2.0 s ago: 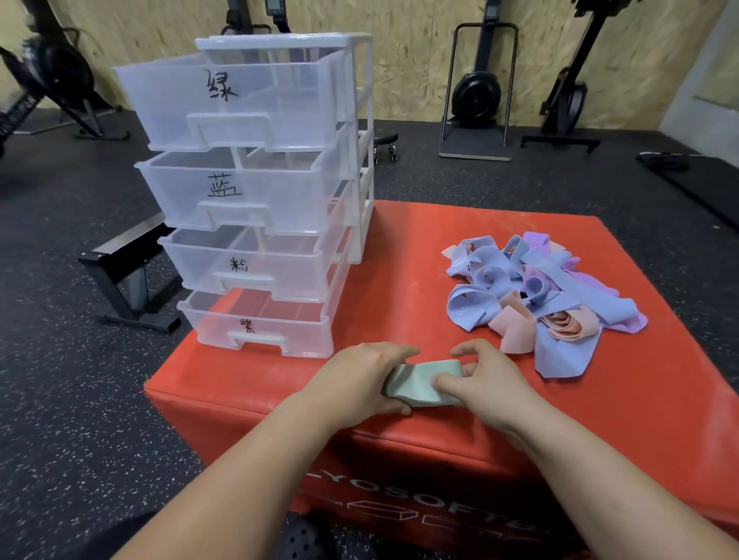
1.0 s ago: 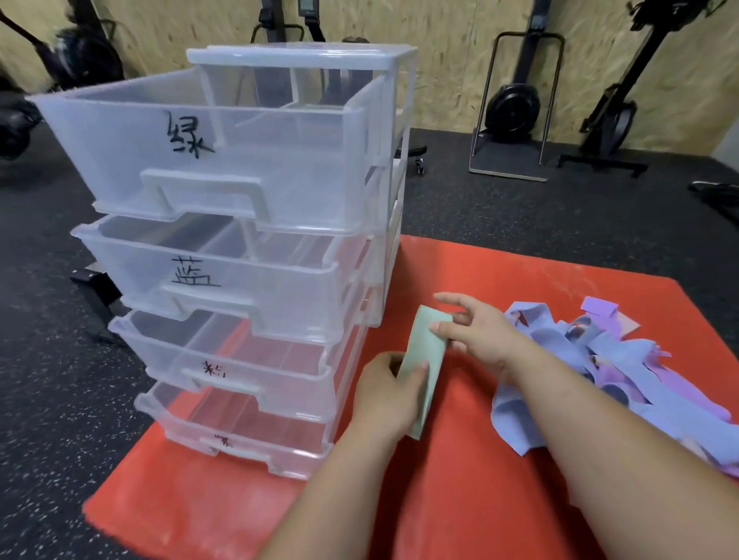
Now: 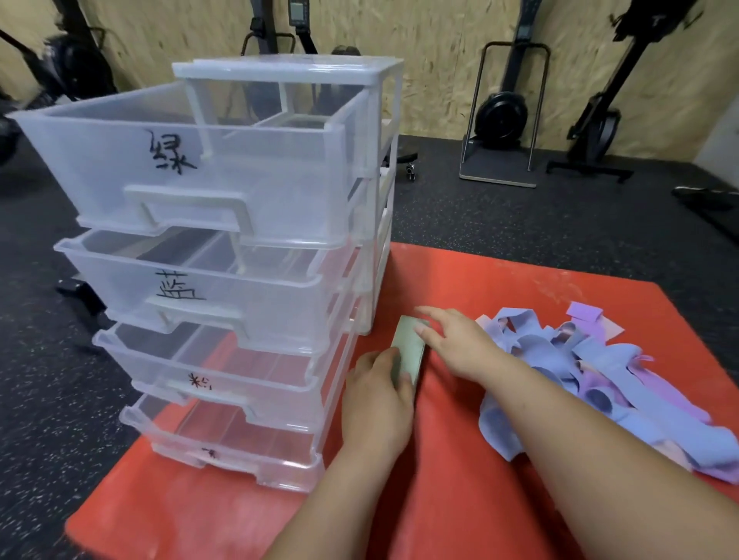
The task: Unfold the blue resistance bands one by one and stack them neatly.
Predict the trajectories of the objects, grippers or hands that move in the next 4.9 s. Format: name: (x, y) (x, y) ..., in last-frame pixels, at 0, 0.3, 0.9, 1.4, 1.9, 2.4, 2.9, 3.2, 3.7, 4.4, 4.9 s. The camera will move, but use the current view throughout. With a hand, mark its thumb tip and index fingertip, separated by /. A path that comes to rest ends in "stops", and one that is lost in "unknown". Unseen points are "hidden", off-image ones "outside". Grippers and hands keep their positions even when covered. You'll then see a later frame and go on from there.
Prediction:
stack of green resistance bands: (408, 352) (411, 354) (410, 377) stops
blue resistance band: (498, 430) (498, 430) (498, 430) (529, 430) (540, 438) (601, 508) outside outside outside outside outside
pink resistance band: (584, 478) (584, 478) (584, 478) (588, 478) (625, 453) (658, 521) (681, 546) stops
pink resistance band: (657, 463) (657, 463) (657, 463) (709, 491) (649, 425) hidden hidden hidden hidden hidden hidden
left hand: (402, 374)/(398, 351) (420, 395)/(411, 356) (562, 537)/(550, 470) (535, 466)/(518, 396) (522, 417)/(514, 418) (586, 505)/(608, 503) outside outside/(568, 548) (453, 535)/(460, 515) (417, 558)/(427, 530) (440, 552)/(436, 497)
right hand: (418, 328)/(419, 310) (465, 393)/(470, 356) (645, 547)/(637, 497) (587, 518)/(570, 470) (640, 483)/(644, 454) (666, 522)/(645, 485) outside outside outside outside outside

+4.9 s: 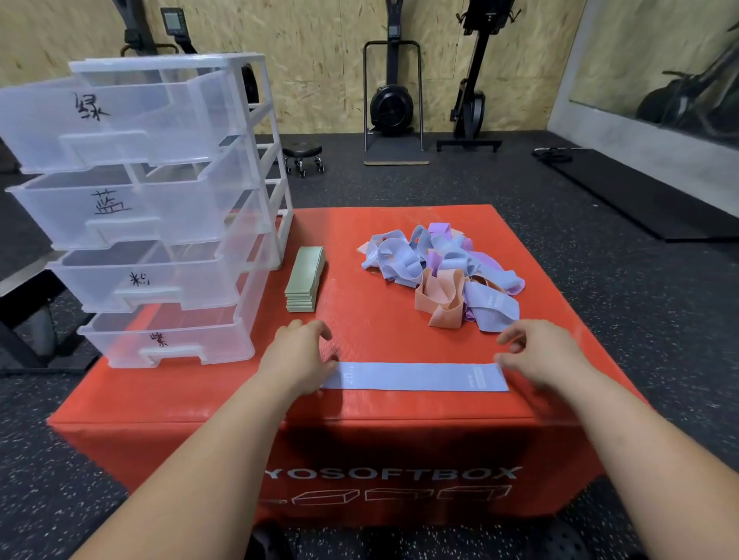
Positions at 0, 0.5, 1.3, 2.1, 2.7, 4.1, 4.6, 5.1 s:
blue resistance band: (492, 306) (487, 304) (474, 296) (499, 272) (481, 280) (423, 345) (413, 369) (413, 374)
left hand: (334, 360)/(329, 334) (375, 328)/(376, 314) (428, 320)/(431, 306) (446, 290)/(446, 270) (471, 289)/(468, 282) (351, 359)/(353, 339) (328, 361)/(334, 335) (319, 367)/(331, 347)
right hand: (497, 362)/(500, 349) (504, 309)/(504, 304) (449, 308)/(467, 288) (517, 260)/(515, 231) (481, 261)/(486, 242) (507, 337)/(512, 320) (494, 366)/(495, 345) (497, 381)/(494, 358)

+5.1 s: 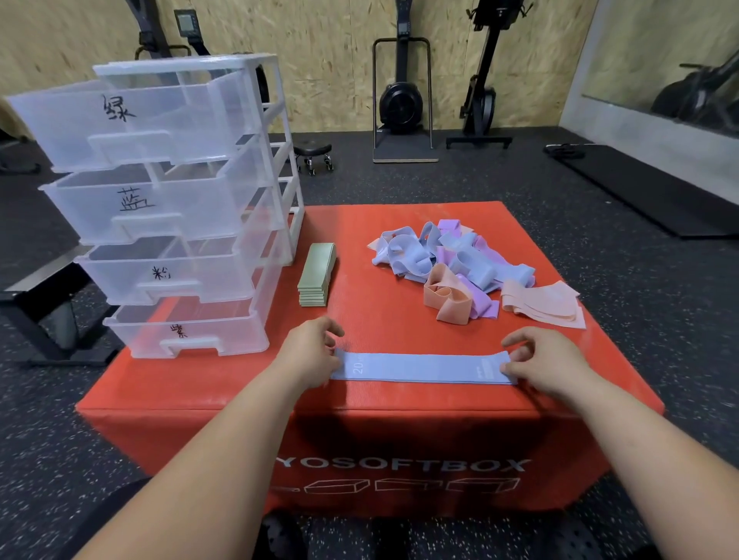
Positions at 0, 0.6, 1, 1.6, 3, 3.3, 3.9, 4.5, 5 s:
blue resistance band: (473, 267) (473, 267) (473, 267) (473, 267) (473, 282) (470, 270) (501, 261) (456, 321) (423, 361)
left hand: (332, 359)/(342, 339) (337, 381)/(349, 341) (349, 379)/(357, 338) (400, 320)/(400, 297) (460, 289)/(462, 279) (461, 279)/(464, 275) (445, 304)/(441, 301) (371, 320)/(370, 311) (340, 343)/(345, 332)
right hand: (506, 374)/(504, 352) (507, 391)/(496, 364) (502, 388)/(492, 359) (465, 291)/(468, 277) (483, 276)/(478, 256) (474, 265)/(475, 268) (554, 221)/(548, 221) (527, 316)/(525, 316) (496, 358)/(503, 352)

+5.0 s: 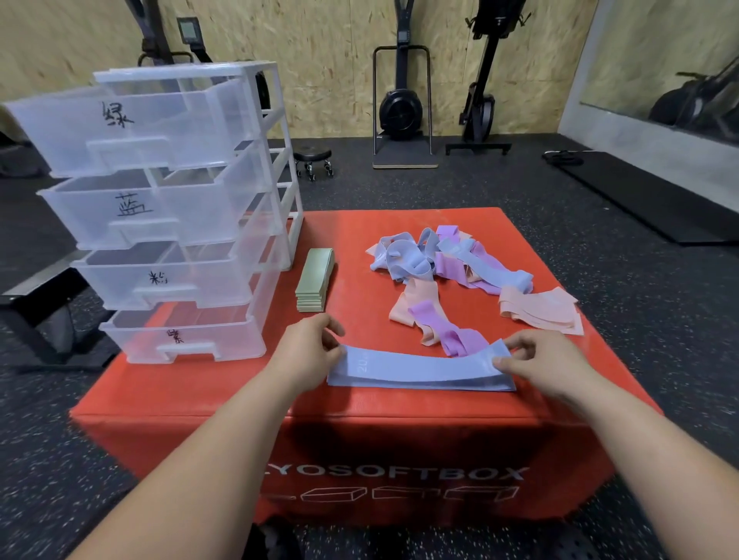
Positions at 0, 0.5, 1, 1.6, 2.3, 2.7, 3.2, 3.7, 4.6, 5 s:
blue resistance band: (420, 367) (421, 374) (421, 379) (419, 383) (425, 382) stops
blue resistance band: (405, 260) (405, 260) (405, 260) (405, 260) (405, 260) (405, 260) (405, 260) (415, 269) (422, 292) (425, 283)
purple resistance band: (447, 330) (447, 330) (447, 330) (447, 330) (454, 315) (475, 297) (471, 310) stops
left hand: (337, 349)/(342, 338) (334, 358)/(344, 349) (343, 389)/(351, 358) (349, 395)/(353, 358) (388, 355)/(388, 327) (397, 323)/(394, 299) (393, 308)/(388, 288) (398, 281)/(391, 255) (406, 296)/(404, 274) (416, 273)/(413, 252)
right hand: (493, 364)/(501, 359) (493, 384)/(494, 357) (505, 405)/(492, 372) (499, 403)/(493, 377) (479, 324)/(470, 316) (488, 312)/(499, 284) (415, 297)/(417, 272) (436, 256)/(433, 240) (451, 300)/(440, 285) (430, 259)/(428, 256)

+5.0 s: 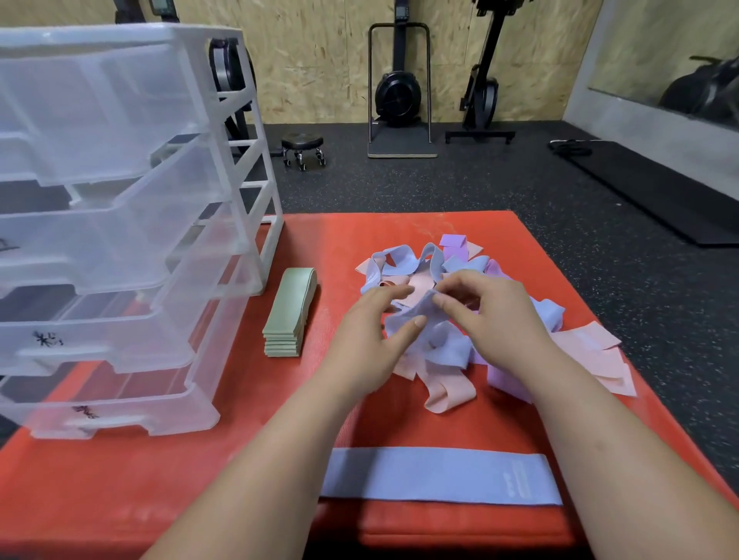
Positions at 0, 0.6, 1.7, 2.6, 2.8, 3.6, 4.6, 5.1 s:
blue resistance band: (430, 327) (431, 328) (430, 418) (423, 471) (426, 474) (424, 479) (432, 474) (432, 474)
blue resistance band: (545, 313) (545, 313) (545, 313) (545, 313) (545, 313) (545, 313) (545, 313) (495, 291)
left hand: (419, 320)/(414, 289) (425, 348)/(417, 344) (330, 411)/(322, 390) (317, 449)/(314, 418) (314, 501)/(329, 421) (330, 486)/(334, 414) (418, 354)/(420, 321) (422, 356)/(423, 324)
right hand: (438, 300)/(435, 297) (449, 300)/(444, 295) (545, 419)/(544, 417) (534, 483)/(554, 454) (548, 525)/(525, 437) (525, 507)/(512, 448) (476, 323)/(486, 311) (506, 298)/(507, 271)

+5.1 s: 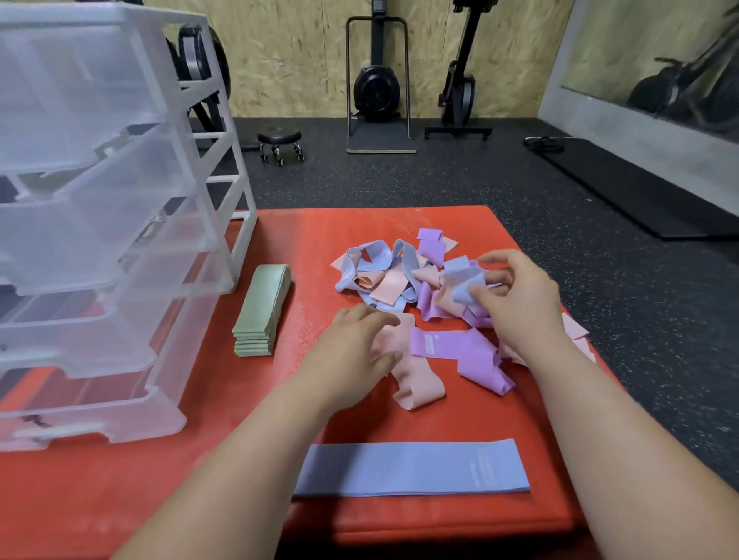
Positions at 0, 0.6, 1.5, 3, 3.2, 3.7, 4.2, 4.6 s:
blue resistance band: (466, 285) (403, 306) (413, 331) (405, 361) (396, 360) (394, 340) (396, 385) (397, 432)
left hand: (395, 352)/(397, 320) (396, 325)/(403, 320) (338, 315)/(332, 299) (318, 349)/(316, 357) (308, 360)/(304, 338) (294, 334)/(297, 340) (281, 369)/(279, 380) (269, 424)/(275, 412)
right hand: (477, 291)/(478, 265) (426, 316)/(409, 301) (435, 316)/(430, 293) (488, 360)/(475, 353) (480, 361)/(473, 338) (502, 351)/(481, 330) (519, 392)/(499, 361) (526, 433)/(507, 402)

